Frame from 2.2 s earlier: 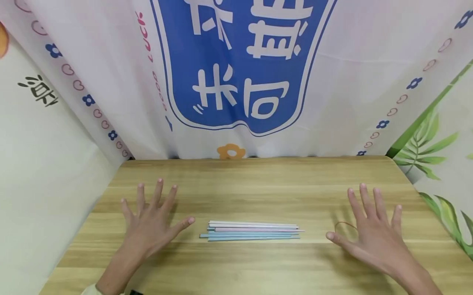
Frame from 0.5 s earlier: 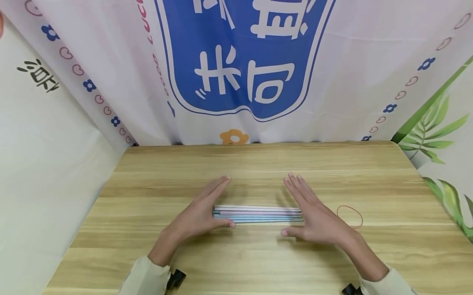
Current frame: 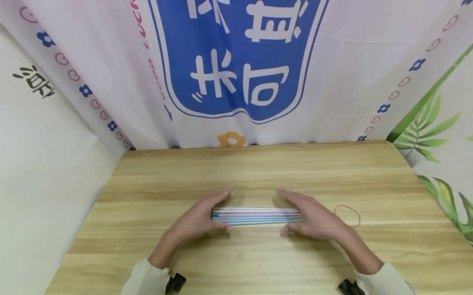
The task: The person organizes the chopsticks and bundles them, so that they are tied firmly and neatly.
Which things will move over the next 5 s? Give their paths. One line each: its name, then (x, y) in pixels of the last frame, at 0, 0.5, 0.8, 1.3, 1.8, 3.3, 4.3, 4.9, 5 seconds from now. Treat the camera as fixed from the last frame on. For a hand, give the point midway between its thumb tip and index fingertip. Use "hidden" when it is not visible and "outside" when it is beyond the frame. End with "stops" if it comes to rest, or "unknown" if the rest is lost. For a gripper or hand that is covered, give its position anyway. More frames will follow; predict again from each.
left hand: (226, 207) (226, 211) (226, 213) (227, 218) (226, 218) (228, 224) (228, 226) (225, 218) (225, 215)
right hand: (274, 208) (273, 211) (272, 215) (273, 216) (273, 217) (273, 222) (276, 227) (277, 219) (276, 215)

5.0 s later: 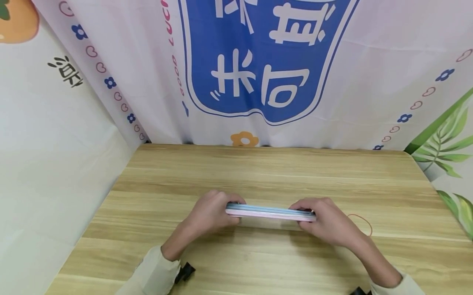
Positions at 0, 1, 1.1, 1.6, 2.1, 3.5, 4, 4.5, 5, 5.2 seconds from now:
bundle of pastel chopsticks: (271, 212) (276, 198) (277, 198) (282, 195) (282, 194) (282, 200) (282, 200) (281, 196) stops
left hand: (235, 213) (237, 195) (239, 195) (249, 193) (251, 193) (255, 201) stops
right hand: (287, 217) (291, 202) (291, 202) (292, 197) (290, 196) (285, 201) (285, 203) (296, 190) (301, 193) (302, 196)

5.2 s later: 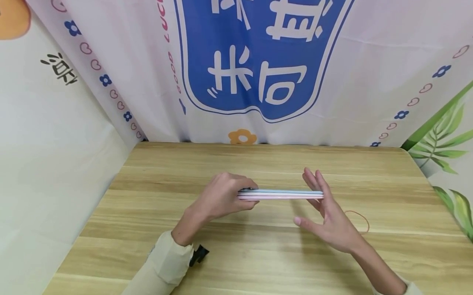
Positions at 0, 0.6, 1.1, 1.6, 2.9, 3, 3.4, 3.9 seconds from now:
red rubber band: (356, 222) (356, 222) (356, 222) (356, 222) (352, 223) (351, 221) (330, 203) (318, 197)
right hand: (299, 193) (303, 188) (304, 192) (335, 204) (338, 212) (336, 208) (324, 195) (309, 189)

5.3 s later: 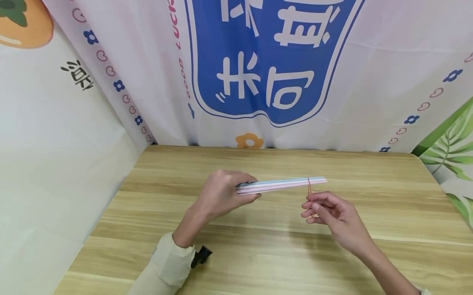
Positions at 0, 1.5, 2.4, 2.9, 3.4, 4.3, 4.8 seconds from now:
bundle of pastel chopsticks: (282, 184) (285, 188) (285, 202) (287, 203) (286, 198) (280, 185) (282, 183)
red rubber band: (310, 197) (312, 205) (322, 213) (320, 213) (319, 204) (306, 197) (308, 194)
left hand: (251, 190) (253, 191) (253, 200) (254, 201) (255, 198) (249, 190) (251, 190)
right hand: (302, 203) (303, 201) (305, 206) (306, 211) (307, 201) (289, 226) (302, 205)

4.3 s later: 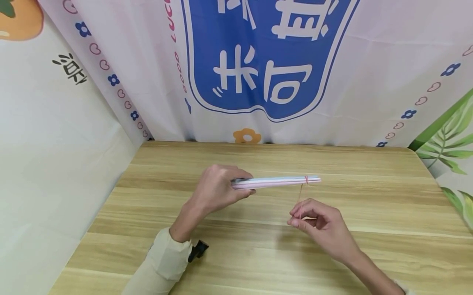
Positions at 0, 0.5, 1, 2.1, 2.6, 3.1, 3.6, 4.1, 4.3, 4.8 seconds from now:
bundle of pastel chopsticks: (277, 181) (279, 179) (281, 183) (282, 193) (283, 192) (281, 188) (280, 188) (281, 190) stops
red rubber band: (303, 193) (305, 189) (311, 193) (316, 198) (316, 192) (314, 187) (315, 187) (310, 191) (310, 193) (306, 193)
left hand: (246, 186) (248, 186) (250, 186) (251, 194) (252, 193) (250, 191) (249, 190) (250, 190) (251, 192) (253, 193)
right hand: (287, 222) (300, 201) (304, 194) (306, 195) (306, 194) (310, 191) (310, 191) (304, 194) (302, 195) (295, 193)

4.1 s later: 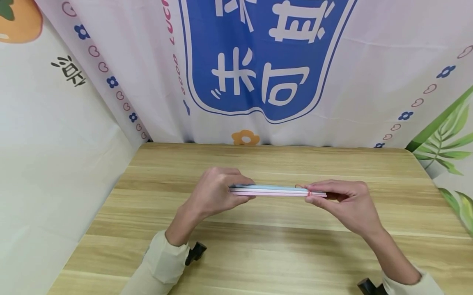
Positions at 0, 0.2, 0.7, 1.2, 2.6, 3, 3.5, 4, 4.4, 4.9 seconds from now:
red rubber band: (307, 192) (307, 194) (304, 194) (302, 192) (294, 198) (290, 193) (290, 199) (291, 197) (297, 194) (297, 198)
left hand: (248, 192) (249, 193) (251, 194) (250, 192) (255, 196) (253, 196) (255, 199) (255, 198) (249, 195) (256, 197)
right hand: (302, 195) (300, 196) (293, 194) (297, 195) (286, 197) (289, 196) (283, 202) (287, 200) (292, 198) (286, 201)

